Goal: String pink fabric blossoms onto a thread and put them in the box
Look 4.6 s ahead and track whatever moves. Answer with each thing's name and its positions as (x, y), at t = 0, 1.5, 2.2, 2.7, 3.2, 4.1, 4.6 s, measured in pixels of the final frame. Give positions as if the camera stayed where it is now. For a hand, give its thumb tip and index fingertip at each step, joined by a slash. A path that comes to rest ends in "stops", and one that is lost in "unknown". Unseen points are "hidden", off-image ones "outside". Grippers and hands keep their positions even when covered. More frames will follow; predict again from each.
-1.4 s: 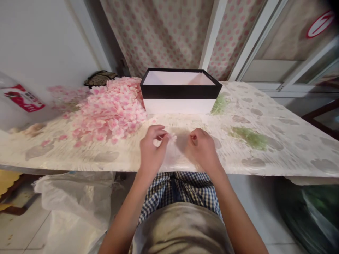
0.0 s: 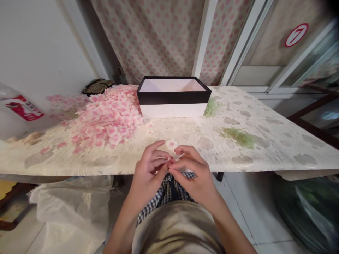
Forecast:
pink fabric blossom: (171, 161) (195, 175) (189, 176) (187, 176) (186, 175) (184, 175) (185, 179)
left hand: (171, 162)/(165, 142) (149, 134)/(152, 136) (146, 134)/(150, 135) (144, 129)/(145, 131) (184, 169)/(181, 176) (182, 175)/(179, 179) (181, 179)/(178, 183)
right hand: (174, 168)/(172, 171) (196, 173)/(192, 175) (192, 175)/(187, 177) (189, 175)/(186, 173) (189, 177)/(186, 180) (186, 182)/(186, 182) (185, 181)/(186, 185)

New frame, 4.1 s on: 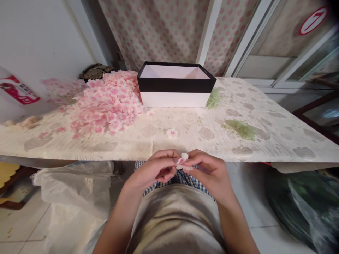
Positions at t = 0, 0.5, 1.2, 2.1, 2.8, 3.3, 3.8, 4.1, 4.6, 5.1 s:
pink fabric blossom on a stem: (172, 133) (172, 133) (172, 133) (172, 133) (176, 169) (177, 211) (184, 211) (192, 214) (182, 223) (142, 132)
pink fabric blossom: (183, 162) (183, 165) (117, 147) (178, 178) (209, 186) (209, 207) (208, 210) (207, 208) (201, 214) hidden
left hand: (180, 162)/(177, 165) (179, 166)/(177, 169) (116, 151)/(114, 153) (150, 137)/(152, 136) (187, 150)/(188, 152) (198, 196)/(205, 204) (197, 198)/(201, 207) (198, 199)/(202, 209) (196, 205)/(194, 221) (140, 141)/(141, 147)
right hand: (184, 168)/(185, 168) (184, 167)/(184, 170) (117, 148)/(116, 139) (176, 181)/(177, 176) (209, 180)/(209, 182) (206, 190)/(204, 207) (205, 197)/(206, 210) (203, 195)/(204, 210) (195, 202)/(200, 213) (175, 132)/(170, 133)

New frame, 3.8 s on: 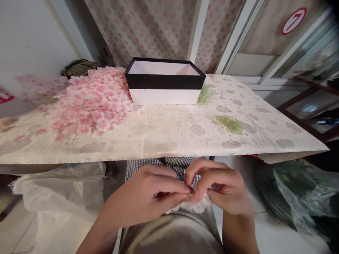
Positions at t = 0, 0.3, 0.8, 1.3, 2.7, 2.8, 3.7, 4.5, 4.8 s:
pink fabric blossom on a stem: (174, 208) (182, 210) (172, 220) (130, 131) (169, 132) stops
pink fabric blossom: (197, 205) (196, 203) (191, 210) hidden hidden hidden hidden hidden hidden
pink fabric blossom: hidden hidden hidden hidden (108, 100) (109, 97) (175, 146) (190, 155) (187, 157)
left hand: (187, 194)/(191, 202) (188, 195)/(192, 204) (186, 200)/(185, 216) (128, 140)/(130, 146) (114, 98)/(117, 101) (118, 96)/(120, 98) (174, 149)/(174, 146) (128, 114)/(129, 112) (121, 103)/(123, 104)
right hand: (194, 192)/(195, 205) (193, 191)/(193, 205) (185, 198)/(190, 208) (166, 130)/(161, 131) (179, 129)/(177, 128) (180, 127)/(179, 128) (177, 154)/(177, 157) (188, 155)/(184, 158) (187, 156)/(184, 159)

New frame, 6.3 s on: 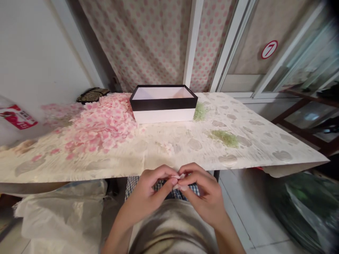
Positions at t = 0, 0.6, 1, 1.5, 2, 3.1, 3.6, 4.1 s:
pink fabric blossom on a stem: (168, 148) (168, 148) (168, 148) (158, 145) (165, 158) (174, 199) (174, 204) (177, 210)
pink fabric blossom: (179, 179) (180, 185) (196, 174) (190, 175) (190, 175) (198, 171) (191, 197) (193, 202)
left hand: (176, 179)/(180, 182) (177, 185)/(182, 186) (160, 157)/(163, 156) (163, 150)/(162, 156) (173, 162)/(171, 168) (178, 184)/(181, 191) (183, 190)/(185, 193) (186, 197)/(188, 201)
right hand: (180, 184)/(178, 189) (182, 184)/(182, 185) (196, 172)/(193, 172) (190, 173)/(187, 173) (188, 173)/(188, 172) (194, 174)/(196, 170) (189, 194)/(188, 197) (188, 198)/(189, 203)

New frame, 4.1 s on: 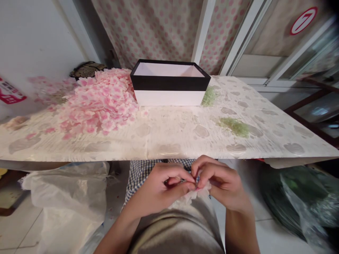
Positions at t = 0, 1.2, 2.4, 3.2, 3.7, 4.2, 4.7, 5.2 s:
pink fabric blossom: (145, 113) (145, 113) (178, 127) (191, 146) (201, 140) (195, 144) (178, 155) (180, 155)
left hand: (193, 185)/(195, 189) (147, 67)/(148, 71) (178, 125)/(176, 127) (185, 146)/(189, 146) (130, 121)/(129, 117) (138, 119)/(135, 110) (175, 156)/(183, 143) (178, 155)/(186, 145)
right hand: (196, 186)/(198, 192) (175, 128)/(169, 129) (191, 130)/(188, 128) (195, 149)/(190, 144) (199, 142)/(197, 140) (196, 144)/(196, 144) (180, 160)/(179, 162) (182, 161)/(184, 164)

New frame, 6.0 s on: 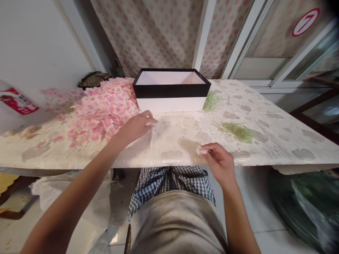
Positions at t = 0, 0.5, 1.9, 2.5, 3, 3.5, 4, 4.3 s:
pink fabric blossom: (202, 150) (200, 157) (194, 209) (169, 137) (176, 134) (176, 134) (176, 134) hidden
pink fabric blossom: hidden hidden hidden hidden hidden hidden (132, 126) (159, 149)
left hand: (151, 124)/(157, 125) (168, 132)/(169, 133) (186, 205)/(189, 220) (165, 137)/(167, 143) (129, 123)/(139, 116) (108, 122)/(110, 125) (135, 124)/(133, 130) (162, 141)/(157, 150)
right hand: (203, 151)/(202, 151) (201, 157)/(201, 156) (191, 203)/(194, 212) (183, 139)/(181, 142) (192, 134)/(189, 133) (189, 135)/(189, 134) (186, 138)/(187, 137) (167, 160)/(167, 160)

